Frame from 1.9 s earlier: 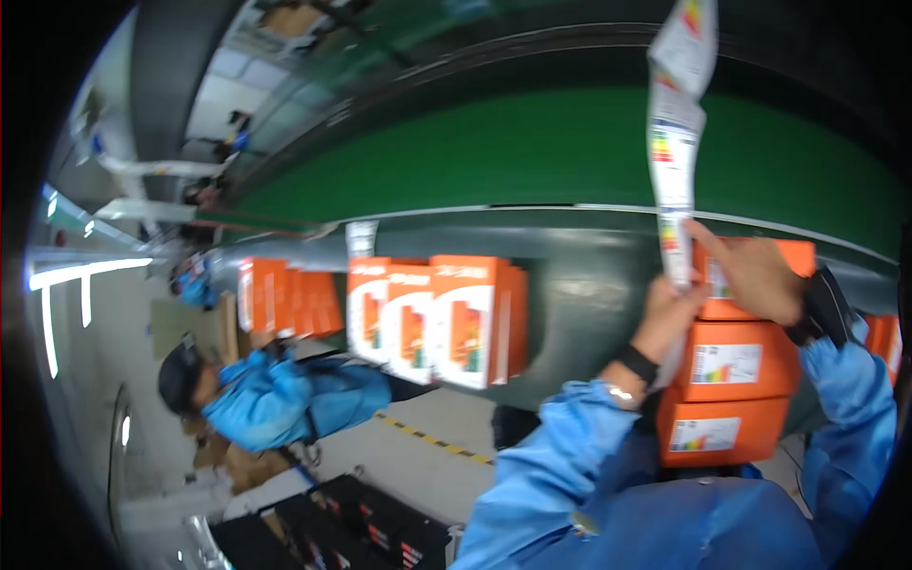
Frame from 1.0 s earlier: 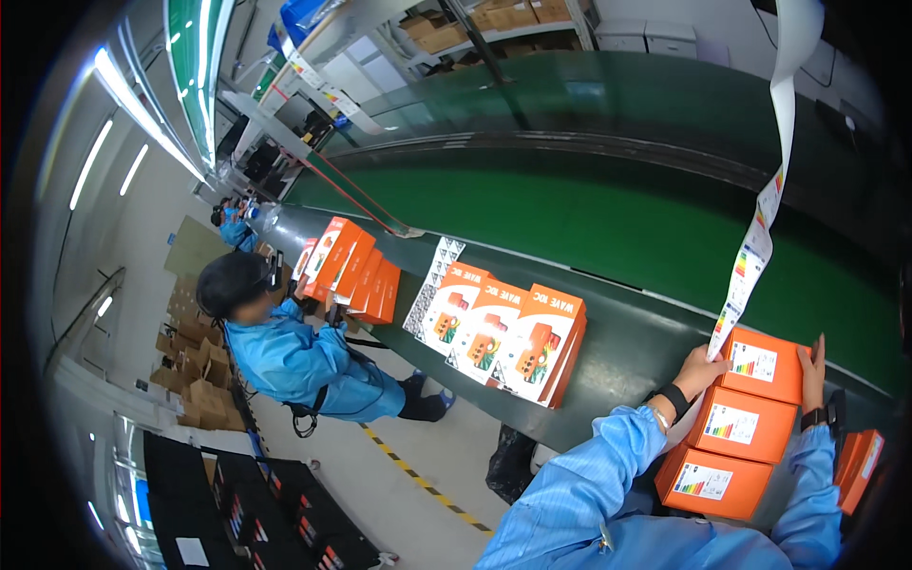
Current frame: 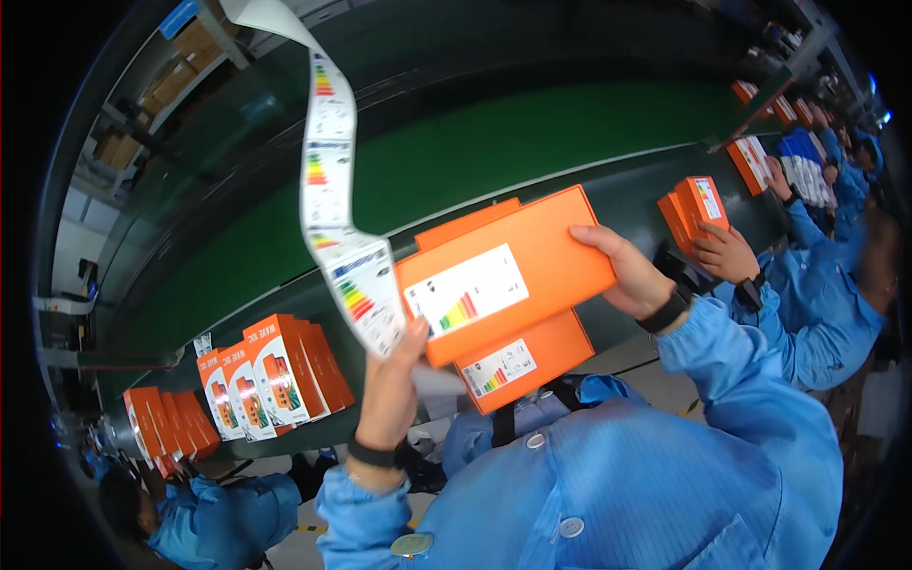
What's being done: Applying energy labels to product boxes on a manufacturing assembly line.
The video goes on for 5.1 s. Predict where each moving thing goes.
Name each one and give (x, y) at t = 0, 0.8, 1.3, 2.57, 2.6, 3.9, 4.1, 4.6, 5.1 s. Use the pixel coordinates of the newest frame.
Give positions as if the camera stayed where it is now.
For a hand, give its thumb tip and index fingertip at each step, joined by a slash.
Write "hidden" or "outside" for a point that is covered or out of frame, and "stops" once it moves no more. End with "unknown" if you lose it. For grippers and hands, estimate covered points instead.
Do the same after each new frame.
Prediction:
strip of energy labels: (328, 214) (397, 213) (387, 190) (283, 199) (279, 198) (292, 277) (254, 310) (283, 261) (313, 271)
orange product box: (504, 275) (537, 349) (530, 342) (663, 229) (665, 228) (697, 199) stops
orange product box: hidden hidden hidden (637, 245) (639, 244) (679, 210) stops
orange product box: (527, 362) hidden hidden (622, 254) (624, 252) (666, 216) stops
energy label sticker: hidden hidden hidden hidden hidden (346, 399) (376, 420) (388, 405) (441, 250)
left hand: (421, 324)/(418, 300) (485, 390)/(457, 350) (471, 392)/(471, 364) (370, 366)/(370, 348) (360, 371)/(358, 355) (364, 423)/(371, 394) (327, 386)/(344, 368) (342, 335)/(356, 331) (347, 304)/(354, 314)
right hand: (576, 229)/(548, 229) (601, 304)/(576, 299) (592, 293)/(569, 288) (663, 276)/(663, 268) (666, 275)/(666, 266) (353, 385)/(332, 359) (364, 406)/(343, 398) (378, 400)/(373, 391) (434, 235)/(408, 211)

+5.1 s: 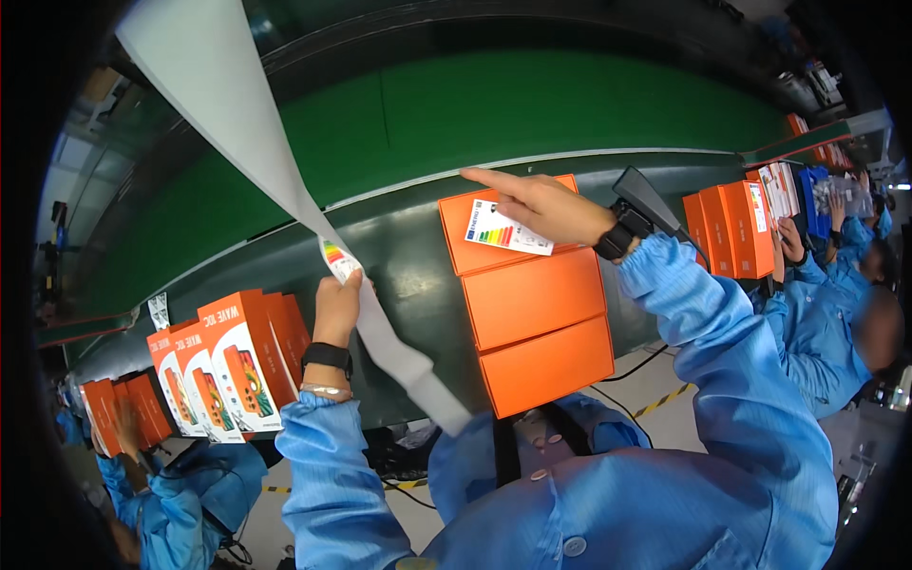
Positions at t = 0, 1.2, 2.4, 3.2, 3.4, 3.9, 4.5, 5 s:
strip of energy labels: (316, 225) (395, 175) (400, 149) (362, 177) (373, 185) (295, 236) (394, 224) (405, 230)
energy label sticker: (507, 229) (480, 222) (495, 228) stops
energy label sticker: hidden (410, 223) (412, 228) (454, 370) (464, 375) (526, 310) (494, 310) (488, 321)
energy label sticker: hidden hidden hidden (392, 275) (388, 270) (345, 298) (401, 300) (412, 303)
left hand: (358, 272)/(364, 284) (458, 255)/(451, 251) (452, 261)/(446, 260) (414, 309)/(429, 316) (408, 294)/(426, 303) (365, 308)/(370, 298) (433, 320)/(436, 311) (457, 328)/(451, 318)
right hand: (501, 209)/(470, 170) (477, 221)/(431, 191) (503, 199)/(520, 181) (453, 349)/(449, 325) (465, 368)/(467, 356) (522, 300)/(490, 259) (506, 298)/(451, 260) (494, 303)/(442, 262)

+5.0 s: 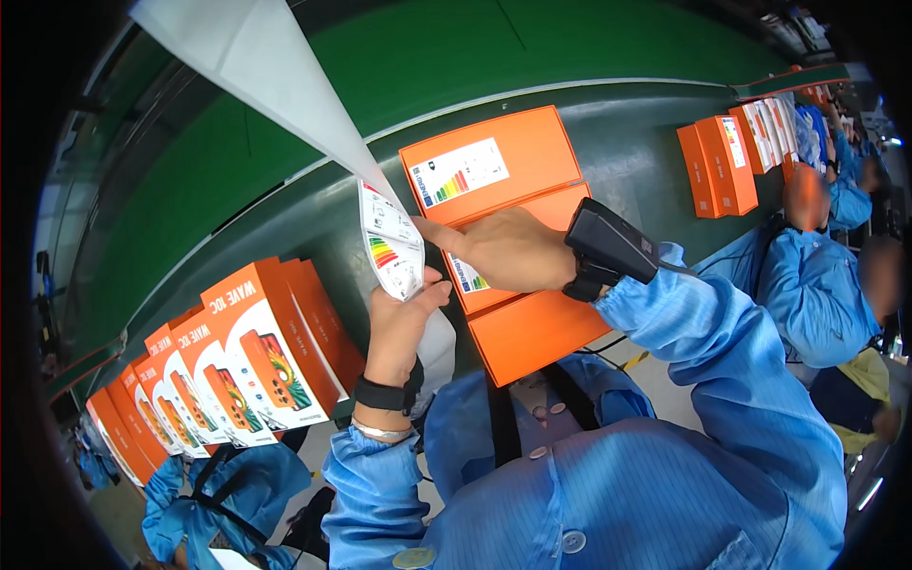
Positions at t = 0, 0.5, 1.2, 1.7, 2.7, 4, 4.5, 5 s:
strip of energy labels: (378, 192) (356, 186) (336, 150) (316, 132) (223, 232) hidden (252, 250) (296, 218)
energy label sticker: (472, 271) (477, 264) (484, 255) stops
energy label sticker: (395, 265) (402, 263) (381, 253) (398, 397) (550, 388) (492, 360) (484, 364) (484, 356)
left hand: (444, 284)/(438, 276) (455, 275)/(445, 267) (438, 276)/(426, 281) (372, 388)/(396, 350) (263, 268)/(283, 264) unknown
right hand: (479, 255)/(419, 218) (466, 271)/(426, 221) (543, 184)/(559, 143) (408, 354)/(411, 321) (552, 368)/(523, 339) (519, 343)/(447, 318) (508, 352)/(441, 323) (487, 365)/(465, 299)

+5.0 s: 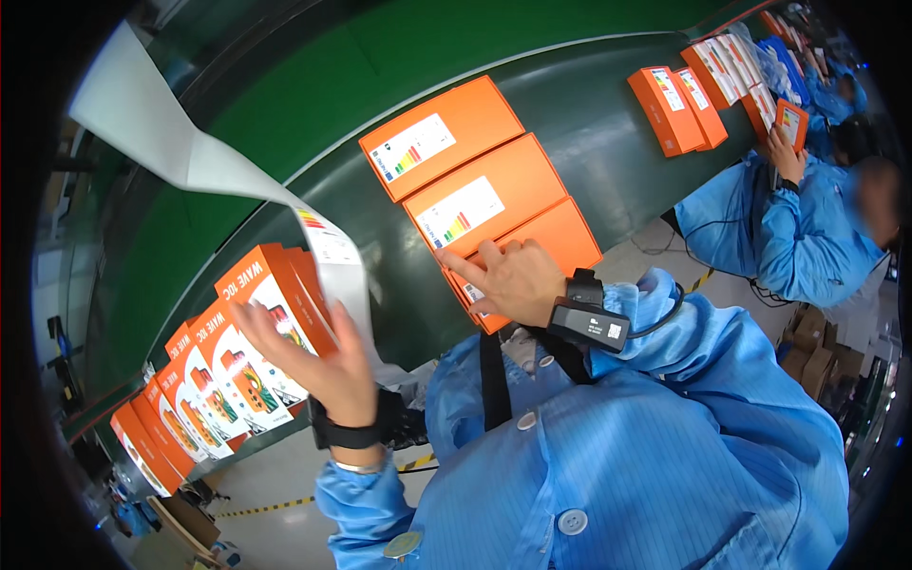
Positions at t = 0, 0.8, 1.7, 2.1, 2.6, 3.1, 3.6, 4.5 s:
orange product box: (442, 137) (442, 137) (440, 162) (439, 174) hidden hidden hidden hidden
orange product box: (486, 195) (486, 195) (470, 182) (440, 154) hidden hidden hidden hidden
orange product box: (527, 261) (526, 267) (469, 118) (443, 105) (587, 111) (676, 132) (678, 99) (683, 86)
energy label sticker: (476, 298) (503, 290) (424, 150) (400, 124) (556, 96) (673, 106) (681, 74) (683, 65)
left hand: (326, 307)/(253, 298) (492, 318)/(463, 286) (375, 205)/(389, 194) (338, 182)/(368, 162) (470, 102)/(471, 111) (606, 69)/(614, 89) (635, 106)/(627, 124) (171, 307)/(129, 296)
right hand: (481, 307)/(450, 250) (559, 236)/(561, 212) (518, 93)/(489, 77) (485, 74)/(447, 80) (625, 129)/(578, 121) (680, 185)/(654, 168) (678, 160)/(657, 160) (452, 144)/(439, 152)

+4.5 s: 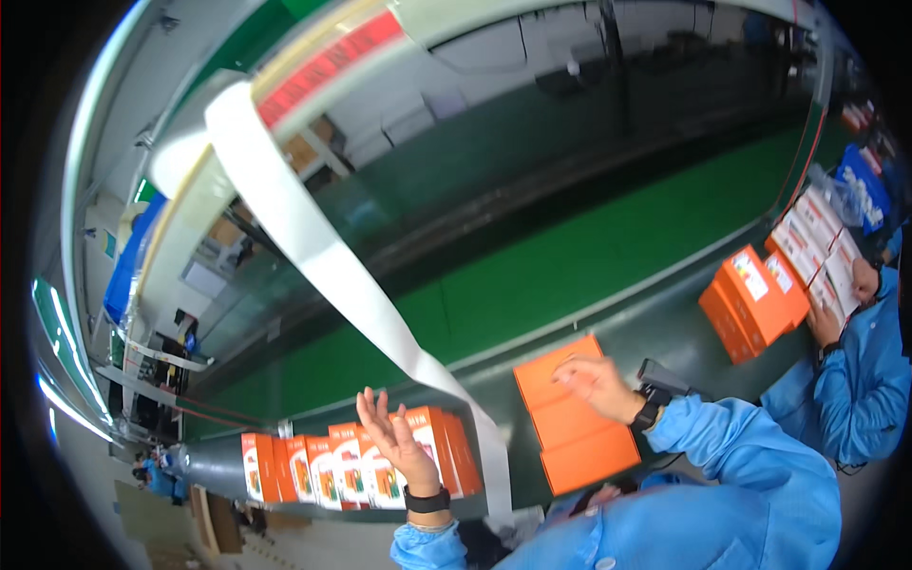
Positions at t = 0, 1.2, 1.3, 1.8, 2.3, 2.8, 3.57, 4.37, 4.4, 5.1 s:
strip of energy labels: (392, 335) (427, 305) (436, 297) (478, 271) (441, 285) (445, 342) (466, 433) (501, 427) (499, 425) (484, 382)
energy label sticker: hidden hidden hidden hidden hidden hidden (505, 501) (519, 515) (517, 513) (541, 455)
white label roll: (182, 160) (223, 115) (224, 113) (241, 95) (221, 111) hidden hidden hidden hidden hidden
left hand: (395, 415)/(360, 394) (516, 457)/(520, 456) (524, 470)/(527, 469) (524, 506)/(521, 498) (497, 510)/(498, 498) (501, 531)/(507, 530) (477, 469)/(490, 465) (507, 491)/(521, 490) (507, 490)/(521, 489) (474, 445)/(495, 436)
right hand: (564, 378)/(557, 380) (213, 115)/(204, 79) (250, 103)/(236, 73) (295, 66)/(298, 38) (260, 93)/(247, 79) (118, 164)/(107, 135) (514, 472)/(524, 468) (527, 505)/(521, 492) (526, 505)/(521, 493) (553, 446)/(544, 438)

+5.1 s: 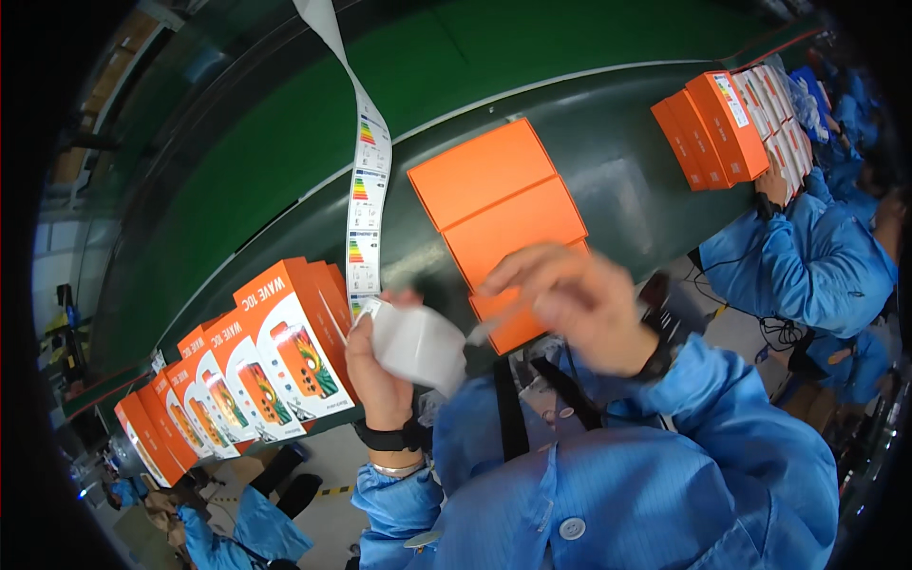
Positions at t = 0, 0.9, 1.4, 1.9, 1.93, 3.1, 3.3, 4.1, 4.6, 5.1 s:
strip of energy labels: (368, 192) (331, 172) (335, 171) (335, 170) (335, 170) (330, 169) (340, 160) (345, 225) (296, 191) (349, 189)
energy label sticker: (494, 322) (451, 196) (450, 197) (450, 196) (450, 196) (462, 183) stops
energy label sticker: hidden (396, 210) (399, 212) (397, 211) (397, 210) (394, 213) (397, 215) (440, 322) (442, 317) (491, 255)
left hand: (366, 315)/(394, 292) (443, 222)/(435, 219) (449, 233)/(436, 219) (450, 233)/(436, 219) (450, 233)/(436, 219) (445, 227)/(431, 223) (442, 234)/(430, 224) (408, 280)/(439, 276) (364, 299)/(381, 286) (446, 297)/(441, 283)
right hand: (531, 310)/(513, 296) (454, 187)/(408, 157) (451, 187)/(404, 159) (451, 184)/(406, 156) (451, 184)/(407, 156) (480, 148)/(481, 109) (494, 141)/(490, 106) (446, 293)/(427, 284) (486, 310)/(472, 299) (503, 250)/(447, 213)

